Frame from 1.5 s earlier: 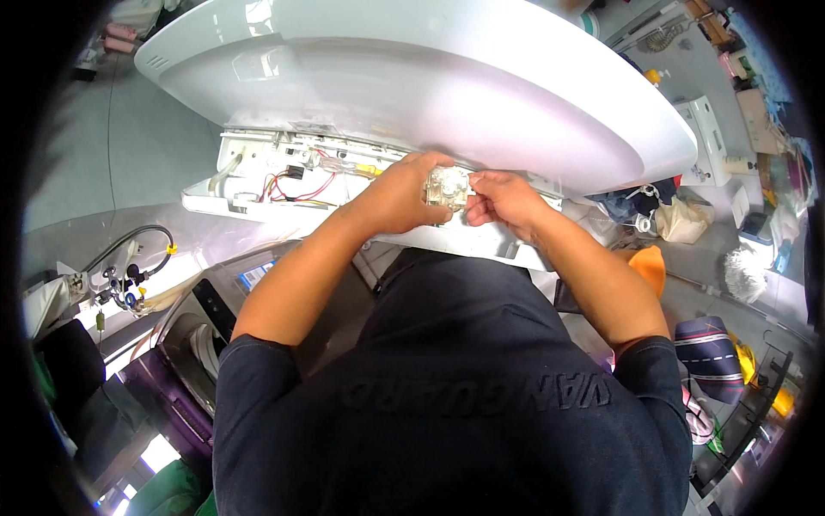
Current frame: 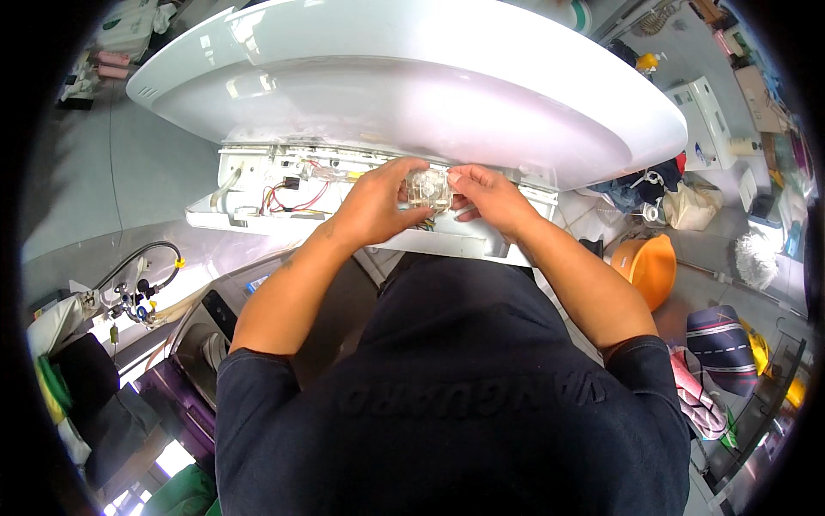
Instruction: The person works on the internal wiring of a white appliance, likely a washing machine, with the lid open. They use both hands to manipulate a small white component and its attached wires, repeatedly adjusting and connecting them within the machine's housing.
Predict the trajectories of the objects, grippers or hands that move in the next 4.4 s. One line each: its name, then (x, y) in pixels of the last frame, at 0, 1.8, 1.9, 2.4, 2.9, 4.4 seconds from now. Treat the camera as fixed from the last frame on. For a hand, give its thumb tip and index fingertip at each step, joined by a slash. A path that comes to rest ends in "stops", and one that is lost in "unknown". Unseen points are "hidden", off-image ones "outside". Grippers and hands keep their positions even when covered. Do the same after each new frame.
white timer mechanism with wires: (429, 190) (457, 194) (457, 194) (457, 194) (457, 204) (458, 206)
clear plastic timer cover: (427, 188) (450, 195) (450, 195) (443, 195) (416, 186) (369, 172)
left hand: (429, 212)/(426, 165) (471, 212)/(435, 177) (471, 213)/(435, 177) (465, 214)/(433, 175) (427, 206)/(412, 169) (375, 189)/(369, 147)

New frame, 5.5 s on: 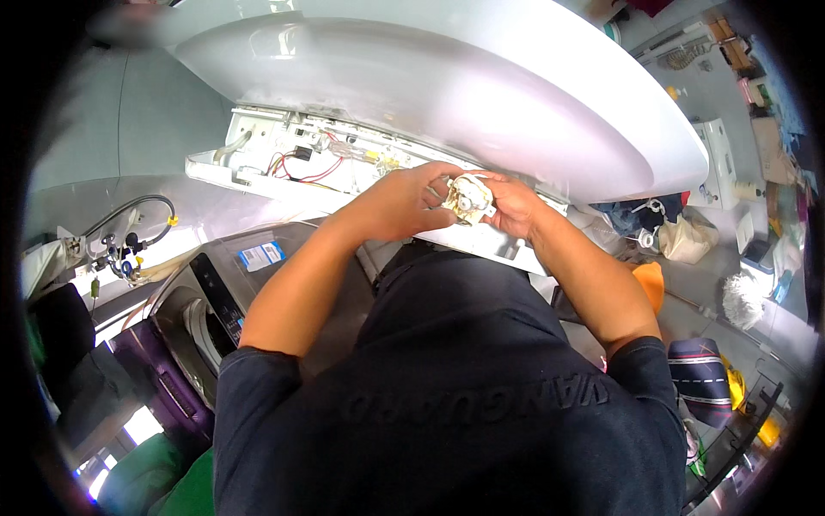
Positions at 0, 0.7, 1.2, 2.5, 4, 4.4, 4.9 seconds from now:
white timer mechanism with wires: (469, 199) (466, 186) (460, 188) (468, 185) (457, 186) stops
left hand: (447, 212)/(456, 174) (469, 198)/(451, 171) (460, 183)/(453, 175) (454, 178)/(458, 170) (443, 171)/(448, 168) stops

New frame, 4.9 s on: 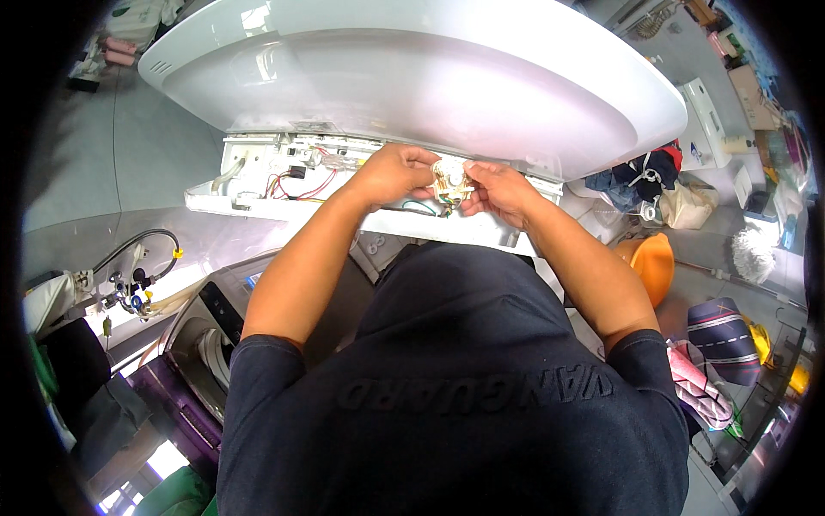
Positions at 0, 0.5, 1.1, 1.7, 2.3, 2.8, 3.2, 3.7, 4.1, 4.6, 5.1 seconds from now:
left hand: (435, 174)/(439, 166) (440, 174)/(447, 160) (445, 175)/(454, 161) (440, 174)/(446, 159) (399, 133)/(409, 162) (477, 218)/(455, 231) (481, 214)/(456, 230) (487, 222)/(463, 233) (489, 222)/(462, 233) (480, 222)/(453, 233) (441, 210)/(429, 172)
right hand: (464, 164)/(454, 175) (469, 161)/(457, 177) (475, 160)/(462, 177) (469, 160)/(460, 177) (467, 166)/(459, 178) (472, 167)/(461, 179) (475, 169)/(463, 177) (475, 173)/(464, 178) (478, 176)/(464, 176) (475, 177)/(462, 175) (472, 187)/(461, 186)

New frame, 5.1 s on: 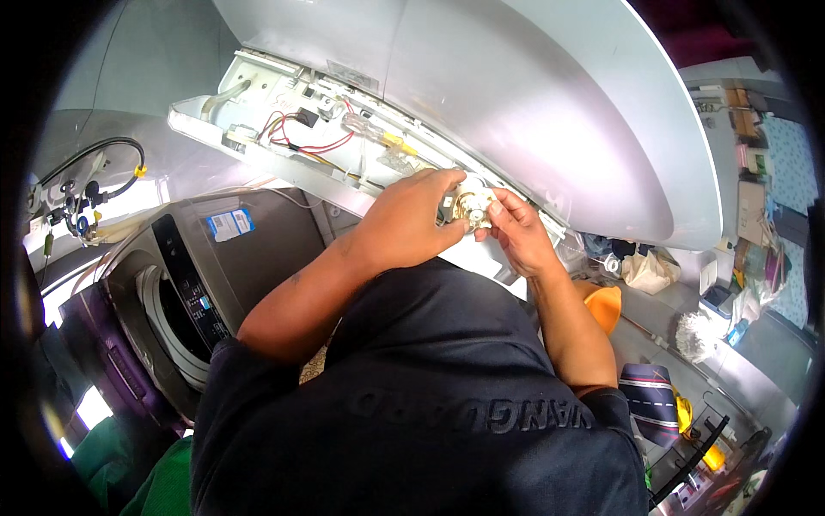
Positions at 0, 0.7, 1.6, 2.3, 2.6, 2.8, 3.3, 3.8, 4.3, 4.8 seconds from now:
left hand: (461, 219)/(460, 175) (459, 218)/(467, 191) (461, 226)/(470, 198) (456, 194)/(462, 174) (454, 188)/(460, 179) (456, 184)/(463, 177) stops
right hand: (491, 203)/(476, 195) (488, 218)/(475, 198) (483, 226)/(478, 199) (484, 204)/(474, 194) (480, 202)/(472, 198) (488, 195)/(475, 198) (486, 193)/(476, 198) (482, 199)/(473, 195) stops

